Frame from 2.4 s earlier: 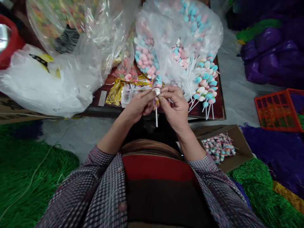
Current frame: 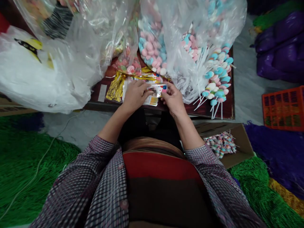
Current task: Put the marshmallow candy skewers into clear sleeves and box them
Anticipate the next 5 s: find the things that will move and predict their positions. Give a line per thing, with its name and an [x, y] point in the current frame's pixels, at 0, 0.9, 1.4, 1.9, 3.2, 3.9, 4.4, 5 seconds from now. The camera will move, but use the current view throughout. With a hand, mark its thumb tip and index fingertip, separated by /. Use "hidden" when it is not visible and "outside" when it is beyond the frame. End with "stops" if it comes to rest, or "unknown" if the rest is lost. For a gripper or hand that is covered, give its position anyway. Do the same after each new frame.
clear printed candy sleeve: [156, 90] [154, 88] [155, 72] [167, 92] [175, 101] [175, 90] [174, 91] [159, 81]
left hand: [155, 92]/[151, 89] [152, 84]/[146, 89] [147, 77]/[144, 84] [163, 93]/[151, 100] [172, 97]/[165, 103] [167, 83]/[162, 91] [163, 88]/[162, 92] [155, 93]/[159, 92]

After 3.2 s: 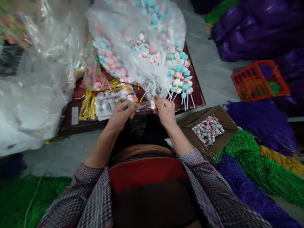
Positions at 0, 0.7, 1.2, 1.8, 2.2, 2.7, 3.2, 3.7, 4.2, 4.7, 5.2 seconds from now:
pastel marshmallow skewer: hidden hidden hidden hidden hidden hidden hidden hidden [179, 60] [173, 75] [173, 92]
clear printed candy sleeve: [144, 106] [141, 97] [140, 97] [125, 91] [126, 89] [124, 91] [125, 94] [126, 96] [127, 96] [132, 101] [136, 104]
left hand: [139, 104]/[137, 110] [130, 93]/[130, 100] [127, 98]/[131, 101] [127, 102]/[127, 102] [128, 99]/[128, 102] [127, 100]/[127, 103] [129, 102]/[128, 104] [130, 101]/[129, 105] [128, 99]/[128, 105] [131, 97]/[131, 110] [129, 102]/[131, 109]
right hand: [156, 95]/[158, 110] [173, 74]/[169, 75] [168, 72]/[165, 73] [169, 81]/[165, 79] [181, 68]/[178, 57] [174, 68]/[169, 68] [189, 72]/[181, 68] [176, 59]/[170, 59] [185, 50]/[180, 51] [216, 64]/[204, 52] [211, 81]/[210, 82]

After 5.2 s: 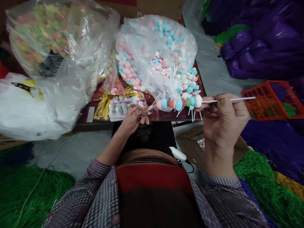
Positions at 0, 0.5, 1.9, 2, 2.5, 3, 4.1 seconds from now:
pastel marshmallow skewer: [183, 103] [184, 109] [175, 112] [172, 110] [170, 111] [171, 129] [164, 127]
clear printed candy sleeve: [147, 110] [149, 111] [146, 113] [146, 112] [146, 110] [154, 109] [149, 106]
left hand: [141, 107]/[141, 114] [139, 108]/[139, 112] [137, 108]/[138, 111] [137, 107]/[137, 110] [135, 106]/[136, 109] [141, 106]/[140, 109] [140, 100]/[137, 107]
right hand: [218, 97]/[217, 98] [214, 107]/[215, 107] [199, 111]/[198, 112] [194, 112]/[195, 112] [195, 113]/[196, 113] [172, 107]/[167, 108] [159, 115]/[154, 107]

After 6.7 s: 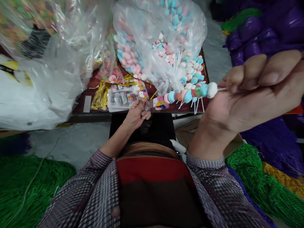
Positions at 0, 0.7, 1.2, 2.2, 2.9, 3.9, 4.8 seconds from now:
pastel marshmallow skewer: hidden [170, 100] [166, 96] [158, 88] [165, 88] [155, 88] [148, 94]
clear printed candy sleeve: [153, 104] [148, 100] [136, 86] [135, 47] [172, 51] [134, 61] [135, 80]
left hand: [145, 94]/[142, 106] [139, 91]/[138, 99] [88, 55]/[134, 68] [155, 74]/[157, 67] [163, 91]/[165, 72] [159, 70]/[153, 75] [142, 59]/[146, 68]

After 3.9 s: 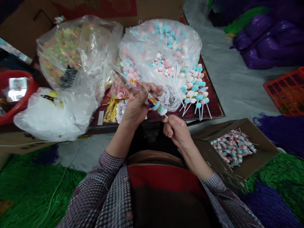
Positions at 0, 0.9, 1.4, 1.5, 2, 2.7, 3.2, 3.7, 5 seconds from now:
pastel marshmallow skewer: [152, 101] [148, 106] [150, 110] [149, 111] [146, 104] [145, 99] [144, 95] [143, 95] [155, 110]
clear printed candy sleeve: [131, 84] [135, 96] [136, 93] [137, 93] [139, 94] [142, 95] [143, 94] [142, 94] [155, 108]
left hand: [149, 89]/[149, 91] [139, 80]/[144, 86] [150, 88]/[149, 99] [151, 88]/[150, 99] [155, 92]/[155, 100] [154, 102]/[156, 100] [160, 107]/[160, 111] [158, 109]/[154, 116] [162, 121]/[159, 131]
right hand: [169, 115]/[164, 121] [160, 118]/[156, 122] [158, 120]/[154, 122] [157, 121]/[154, 124] [162, 116]/[159, 118] [156, 118]/[152, 123] [157, 116]/[154, 120] [158, 116]/[156, 120] [167, 111]/[159, 105]

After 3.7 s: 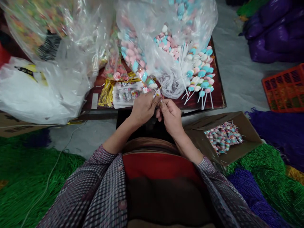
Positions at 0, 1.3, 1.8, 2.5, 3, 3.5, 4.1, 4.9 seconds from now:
pastel marshmallow skewer: [144, 76] [159, 93] [166, 94] [132, 82] [132, 83] [130, 81] [147, 81] [150, 80]
clear printed candy sleeve: [143, 75] [159, 91] [167, 91] [132, 80] [132, 80] [130, 78] [147, 79] [151, 78]
gold twist tie: hidden hidden hidden [155, 90] [160, 86] [160, 86] [146, 92] [148, 94]
left hand: [160, 94]/[155, 102] [167, 106]/[161, 118] [166, 105]/[161, 112] [137, 86]/[137, 95] [134, 85]/[135, 94] [134, 84]/[136, 94] [146, 92]/[144, 98] [147, 89]/[146, 100]
right hand: [160, 101]/[157, 107] [173, 95]/[162, 89] [163, 94]/[160, 88] [154, 89]/[151, 89] [160, 85]/[160, 86] [157, 80]/[160, 83] [145, 93]/[143, 94] [147, 95]/[147, 98]

